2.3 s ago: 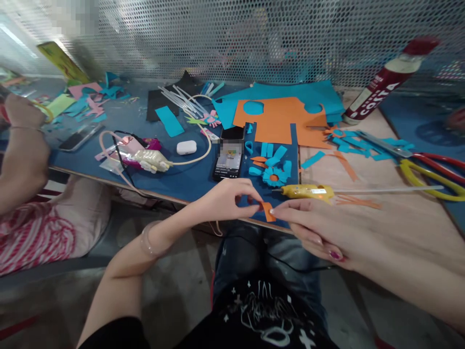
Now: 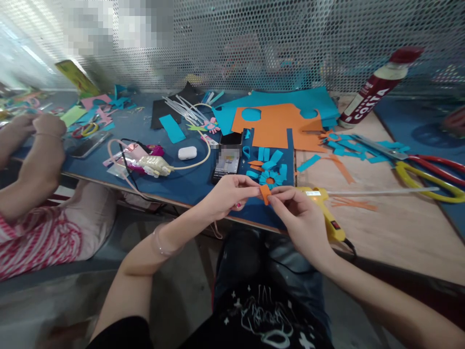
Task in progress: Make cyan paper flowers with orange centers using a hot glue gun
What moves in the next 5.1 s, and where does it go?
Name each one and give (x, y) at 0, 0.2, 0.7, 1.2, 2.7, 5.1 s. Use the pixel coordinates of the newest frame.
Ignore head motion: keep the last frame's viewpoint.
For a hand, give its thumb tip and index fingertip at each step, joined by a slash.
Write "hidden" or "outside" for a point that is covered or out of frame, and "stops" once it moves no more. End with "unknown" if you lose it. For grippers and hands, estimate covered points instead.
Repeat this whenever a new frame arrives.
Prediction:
yellow hot glue gun: (317, 199) (317, 199) (317, 199) (317, 199) (317, 199) (410, 179)
orange paper strip: (265, 195) (265, 195) (260, 194) (264, 202) (266, 207) (249, 199)
left hand: (265, 189)/(260, 192) (264, 191)/(260, 194) (260, 188)/(253, 191) (262, 196)/(254, 201) (268, 210)/(263, 206) (248, 168)/(253, 164)
right hand: (271, 197)/(273, 204) (270, 198)/(273, 203) (281, 206)/(282, 199) (271, 211)/(272, 208) (272, 214)/(277, 208) (376, 200)/(382, 203)

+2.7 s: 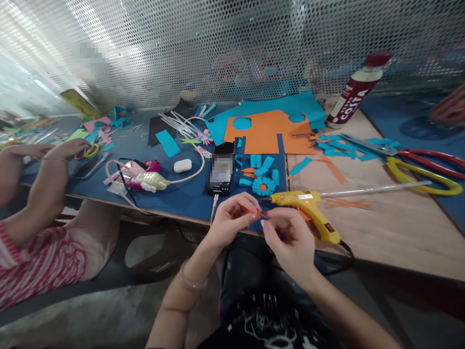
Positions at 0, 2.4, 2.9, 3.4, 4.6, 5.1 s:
yellow hot glue gun: (305, 204) (395, 177) (348, 172) (301, 145) (288, 136) (292, 132)
orange paper strip: (258, 214) (244, 207) stops
orange paper strip: (248, 171) (248, 171) (248, 171) (251, 168) (252, 167) (245, 156)
left hand: (259, 218)/(255, 214) (240, 177)/(245, 173) (246, 174)/(246, 174) (248, 175)/(248, 174) (251, 177)/(247, 173) (238, 165)/(239, 157)
right hand: (263, 222)/(267, 216) (364, 200)/(371, 203) (345, 197)/(353, 199) (303, 167)/(305, 161) (288, 159)/(291, 155) (289, 157)/(291, 153)

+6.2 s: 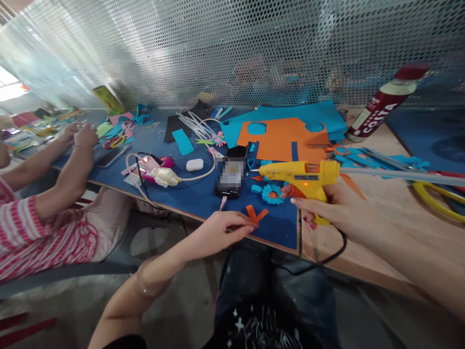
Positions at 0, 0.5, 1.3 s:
yellow hot glue gun: (305, 176) (307, 178) (350, 191)
left hand: (250, 227)/(258, 229) (247, 218)/(258, 218) (268, 212)/(270, 204)
right hand: (287, 201)/(283, 197) (292, 201)/(287, 197) (321, 208)/(318, 204)

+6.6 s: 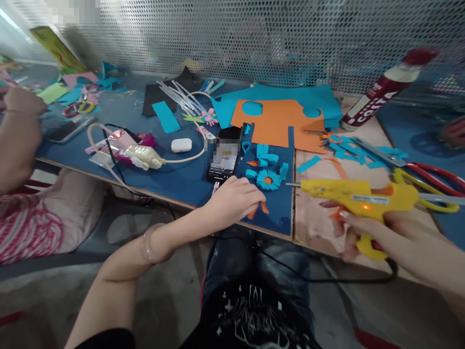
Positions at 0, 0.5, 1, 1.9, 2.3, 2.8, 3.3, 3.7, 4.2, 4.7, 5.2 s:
yellow hot glue gun: hidden (228, 110) (146, 122) stops
orange paper strip: (253, 211) (214, 214) (196, 186) (276, 189) (285, 169) (294, 149) (286, 149) stops
left hand: (260, 201)/(261, 203) (206, 208)/(215, 204) (187, 180)/(191, 179) (266, 185)/(267, 183) (282, 169)/(276, 167) (292, 145)/(284, 140) (287, 147)/(277, 144) (281, 146)/(275, 144) (281, 147)/(275, 144) (280, 147)/(275, 144) (282, 143)/(273, 141)

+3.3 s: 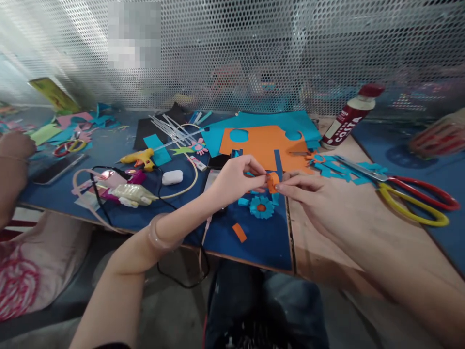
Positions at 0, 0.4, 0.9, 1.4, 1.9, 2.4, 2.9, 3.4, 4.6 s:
orange paper strip: (272, 180) (270, 181) (270, 180) (270, 179) (270, 180) (278, 180) (286, 184) (289, 190) (293, 200)
left hand: (272, 178)/(263, 175) (267, 177)/(261, 175) (267, 177)/(261, 175) (267, 177)/(261, 175) (268, 174)/(259, 172) (277, 176)/(276, 170) (281, 192)/(285, 175) (284, 189)/(278, 188) (289, 203)/(283, 201)
right hand: (278, 186)/(279, 190) (273, 187)/(275, 191) (273, 187)/(275, 190) (274, 188)/(276, 189) (282, 181)/(281, 178) (281, 189)/(282, 187) (288, 191)/(290, 191) (288, 192)/(291, 190) (288, 200)/(292, 200)

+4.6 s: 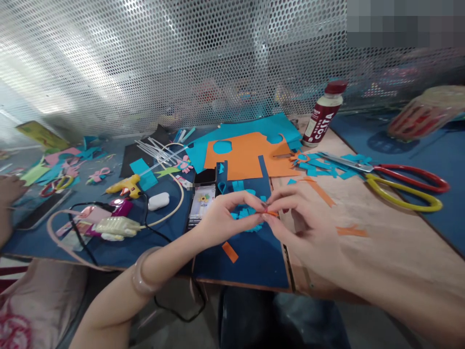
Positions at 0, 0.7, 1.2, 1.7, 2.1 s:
left hand: (267, 217)/(263, 214) (268, 225)/(268, 221) (267, 220)/(266, 217) (267, 222)/(268, 218) (264, 220)/(272, 201)
right hand: (266, 214)/(269, 214) (270, 222)/(273, 220) (274, 219)/(278, 210) (275, 219)/(275, 215) (281, 215)/(281, 216)

